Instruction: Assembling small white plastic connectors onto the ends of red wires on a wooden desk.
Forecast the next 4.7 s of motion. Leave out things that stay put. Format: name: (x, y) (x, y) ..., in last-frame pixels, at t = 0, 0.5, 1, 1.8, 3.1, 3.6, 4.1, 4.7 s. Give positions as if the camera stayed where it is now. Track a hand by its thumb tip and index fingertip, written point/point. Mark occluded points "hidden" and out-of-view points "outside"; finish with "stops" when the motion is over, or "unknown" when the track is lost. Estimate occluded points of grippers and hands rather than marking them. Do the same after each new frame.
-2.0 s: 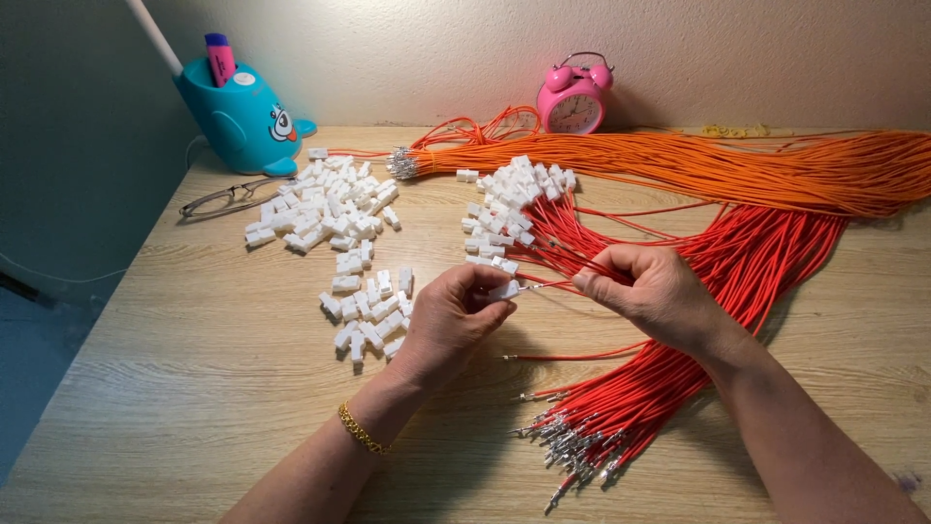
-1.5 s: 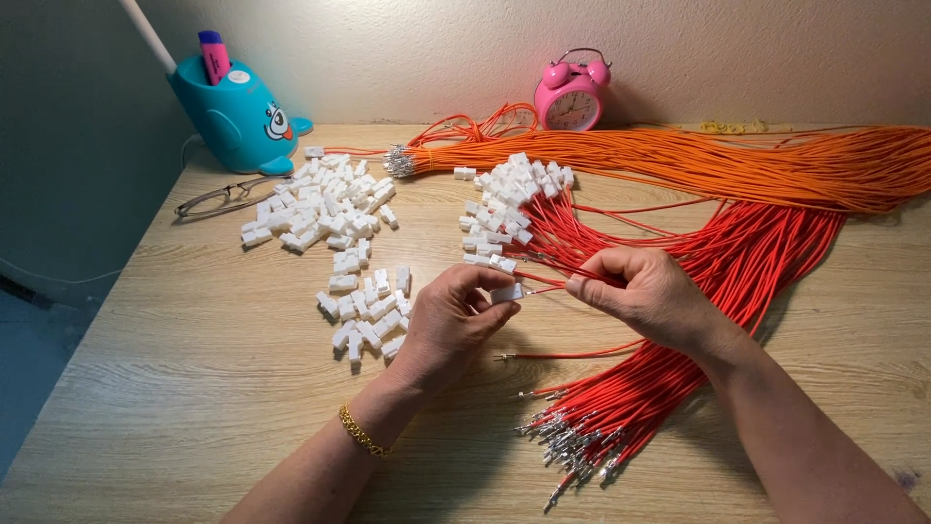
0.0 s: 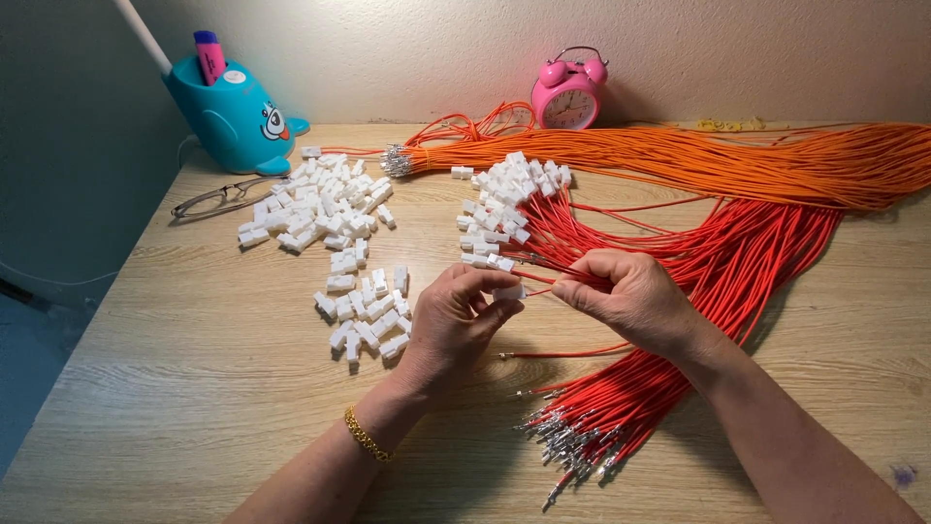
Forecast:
white plastic connector: (509, 293) (511, 294) (509, 292) (515, 291) (497, 263) (497, 263) hidden hidden
white plastic connector: hidden hidden hidden hidden hidden (461, 285) (492, 289) (485, 278)
small bunch of red wires: (567, 277) (564, 280) (563, 278) (559, 279) (546, 301) (556, 268) (567, 258) (564, 264)
left hand: (520, 303)/(516, 277) (520, 304)/(518, 282) (522, 301)/(517, 279) (524, 302)/(522, 277) (421, 352)/(430, 307) (464, 290)/(464, 280) (491, 272)/(499, 264) (475, 263)/(483, 251)
right hand: (555, 291)/(554, 292) (550, 293)/(551, 295) (549, 289)/(550, 288) (547, 289)/(544, 288) (551, 316)/(564, 322) (563, 283)/(559, 280) (564, 273)/(560, 281) (563, 285)/(564, 291)

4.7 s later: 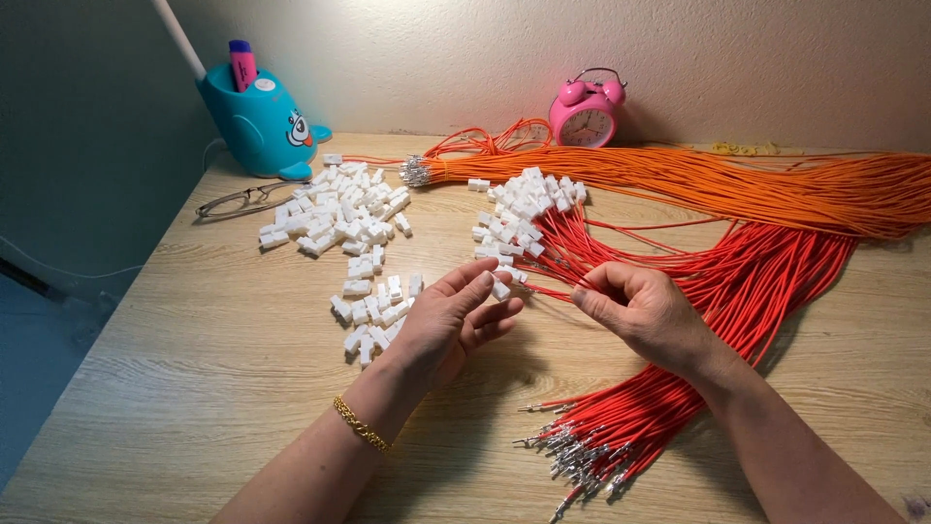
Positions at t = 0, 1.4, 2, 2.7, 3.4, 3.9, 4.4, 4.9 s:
white plastic connector: (499, 288) (519, 291) (519, 291) (524, 292) (528, 296) (526, 296) (521, 286) (527, 293)
left hand: (490, 273)/(498, 262) (510, 281)/(507, 276) (512, 283)/(506, 277) (520, 286)/(515, 280) (523, 293)/(517, 281) (520, 292)/(515, 279) (511, 281)/(513, 273) (517, 285)/(517, 277)
right hand: (576, 299)/(576, 304) (575, 304)/(573, 302) (567, 313)/(563, 305) (566, 303)/(571, 297) (561, 305)/(560, 305) (554, 303)/(557, 304) (566, 299)/(569, 295) (559, 302)/(564, 303)

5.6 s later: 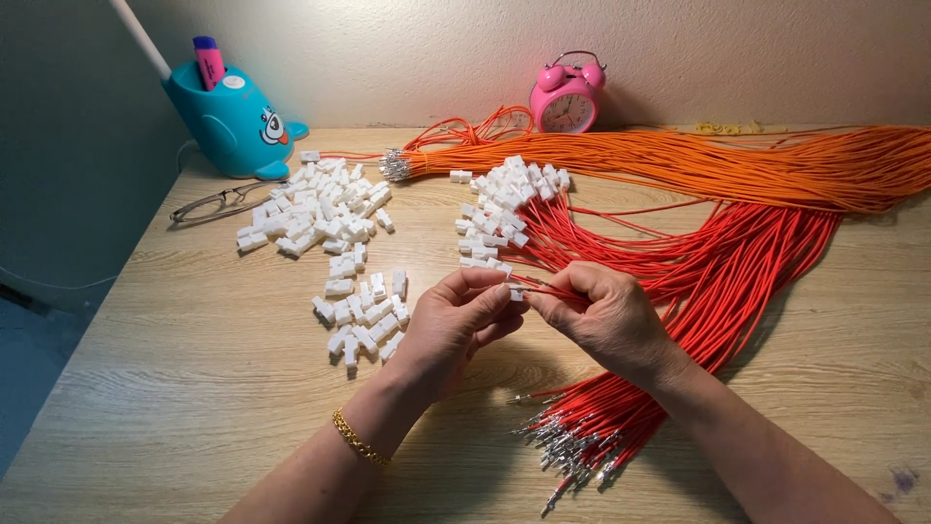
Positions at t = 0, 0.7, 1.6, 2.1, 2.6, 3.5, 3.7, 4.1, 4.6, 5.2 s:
white plastic connector: (515, 293) (485, 289) (485, 289) (485, 289) (485, 289) (485, 289) (485, 289) (485, 289) hidden hidden
small bunch of red wires: (553, 291) (551, 254) (555, 290) (547, 304) (563, 319) (534, 293) (529, 293) (525, 292) (531, 272) (553, 271)
small pile of white connectors: (361, 314) (361, 314) (361, 314) (361, 314) (361, 314) (361, 314) (375, 316) (421, 310) (446, 325) (446, 325)
left hand: (508, 286)/(505, 277) (454, 219)/(452, 206) (579, 216)/(587, 206) (585, 233)/(589, 223) (575, 254)/(570, 247) (400, 303)/(368, 250) (399, 379)/(354, 266) (460, 367)/(423, 273) (437, 283)/(425, 244) (446, 255)/(449, 240)
right hand: (532, 299)/(538, 301) (556, 276)/(544, 256) (544, 287)/(538, 253) (546, 297)/(531, 274) (548, 321)/(527, 283) (547, 296)/(531, 287) (546, 300)/(528, 289) (537, 303)/(525, 300) (545, 278)/(533, 275) (554, 276)/(546, 278)

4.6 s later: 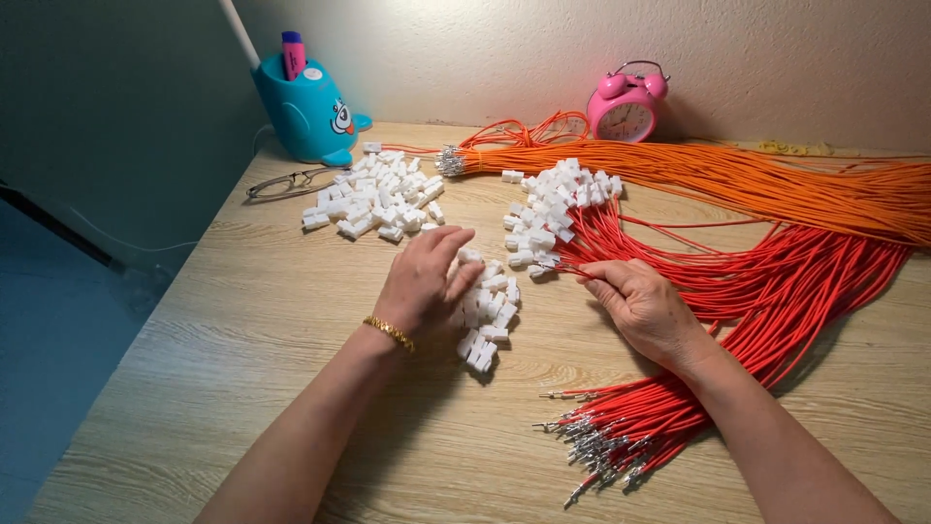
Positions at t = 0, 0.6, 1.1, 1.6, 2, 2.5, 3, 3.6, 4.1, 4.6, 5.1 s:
white plastic connector: hidden hidden (547, 273) (548, 276) (541, 265) (537, 269) (528, 260) (528, 266) (525, 259) (537, 255) (540, 258)
small bunch of red wires: (576, 272) (598, 272) (592, 274) (615, 259) (622, 254) (625, 251) (631, 251) (627, 253) (614, 258) (622, 253) (622, 255)
left hand: (483, 274)/(474, 236) (494, 248)/(497, 235) (548, 259)/(556, 255) (547, 264)/(556, 257) (532, 259)/(540, 246) (528, 259)/(536, 249) (539, 267)/(540, 245) (523, 249)/(529, 241) (514, 244)/(524, 237) (526, 254)/(526, 235) (530, 260)/(530, 237)
right hand: (590, 279)/(578, 276) (599, 278)/(591, 279) (593, 279)/(590, 282) (602, 274)/(606, 269) (606, 272)/(611, 264) (603, 265)/(608, 258) (608, 264)/(613, 258) (609, 265)/(612, 261) (610, 264)/(605, 263) (611, 272)/(614, 271) (612, 270)/(615, 272)

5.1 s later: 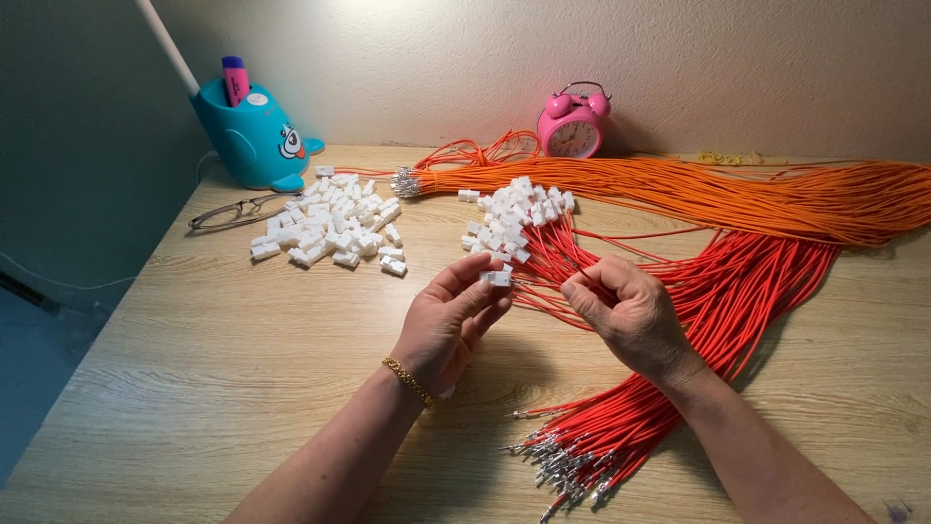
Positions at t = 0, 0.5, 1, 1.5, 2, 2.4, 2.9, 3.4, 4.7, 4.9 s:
white plastic connector: (498, 278) (505, 286) (517, 295) (503, 330) (503, 350) (497, 353) (522, 274) hidden hidden hidden
white plastic connector: hidden hidden hidden hidden hidden hidden hidden (488, 274) (505, 291) (508, 293)
small bunch of red wires: (576, 271) (572, 276) (555, 287) (546, 304) (559, 316) (550, 320) (562, 291) stops
left hand: (488, 281)/(487, 257) (503, 287)/(503, 263) (515, 296)/(513, 272) (421, 255)/(421, 233) (489, 325)/(466, 300) (477, 304)/(473, 293) (474, 297)/(466, 289) (487, 271)/(490, 265) (496, 291)/(507, 278) (499, 291)/(508, 278)
right hand: (568, 287)/(571, 288) (563, 290)/(568, 290) (552, 297)/(559, 298) (550, 309)/(546, 319) (566, 320)/(572, 340) (547, 334)/(542, 337) (569, 299)/(568, 297) (564, 279)/(555, 280) (570, 283)/(571, 300) (571, 285)/(573, 300)

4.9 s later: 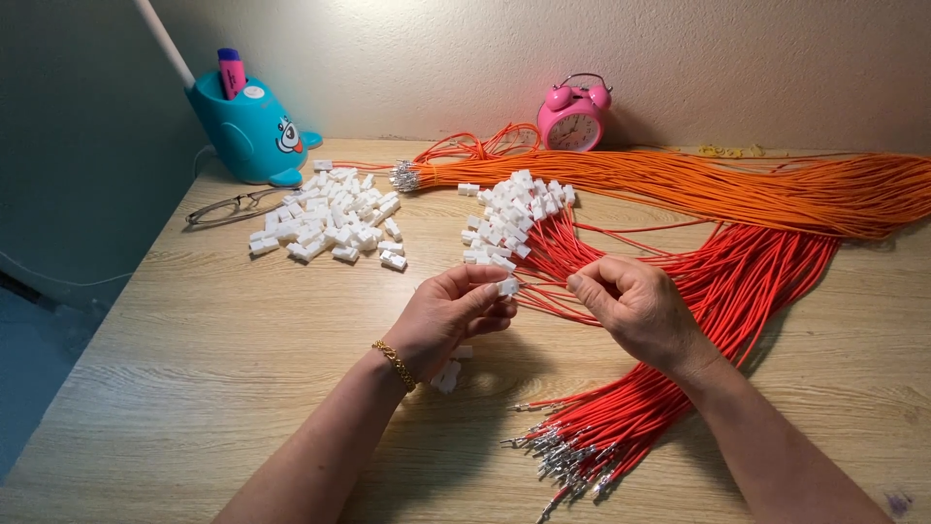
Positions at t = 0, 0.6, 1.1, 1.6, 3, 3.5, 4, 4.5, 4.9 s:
small bunch of red wires: (564, 281) (559, 291) (556, 293) (548, 296) hidden hidden hidden hidden hidden
few red wires with metal tips: hidden hidden hidden hidden (559, 403) (557, 408) (565, 401) (562, 316) (545, 310)
left hand: (499, 286)/(508, 272) (502, 291)/(511, 278) (507, 291)/(513, 278) (513, 297)/(519, 283) (471, 286)/(463, 283) (513, 295)/(509, 290) (521, 295)/(519, 289) (508, 284)/(515, 273) (520, 292)/(536, 286)
right hand: (571, 279)/(573, 294) (563, 286)/(564, 302) (562, 290)/(565, 304) (553, 296)/(555, 307) (564, 398)/(579, 396) (566, 405)/(580, 400) (573, 402)/(589, 397) (564, 315)/(559, 314) (544, 317)/(536, 314)

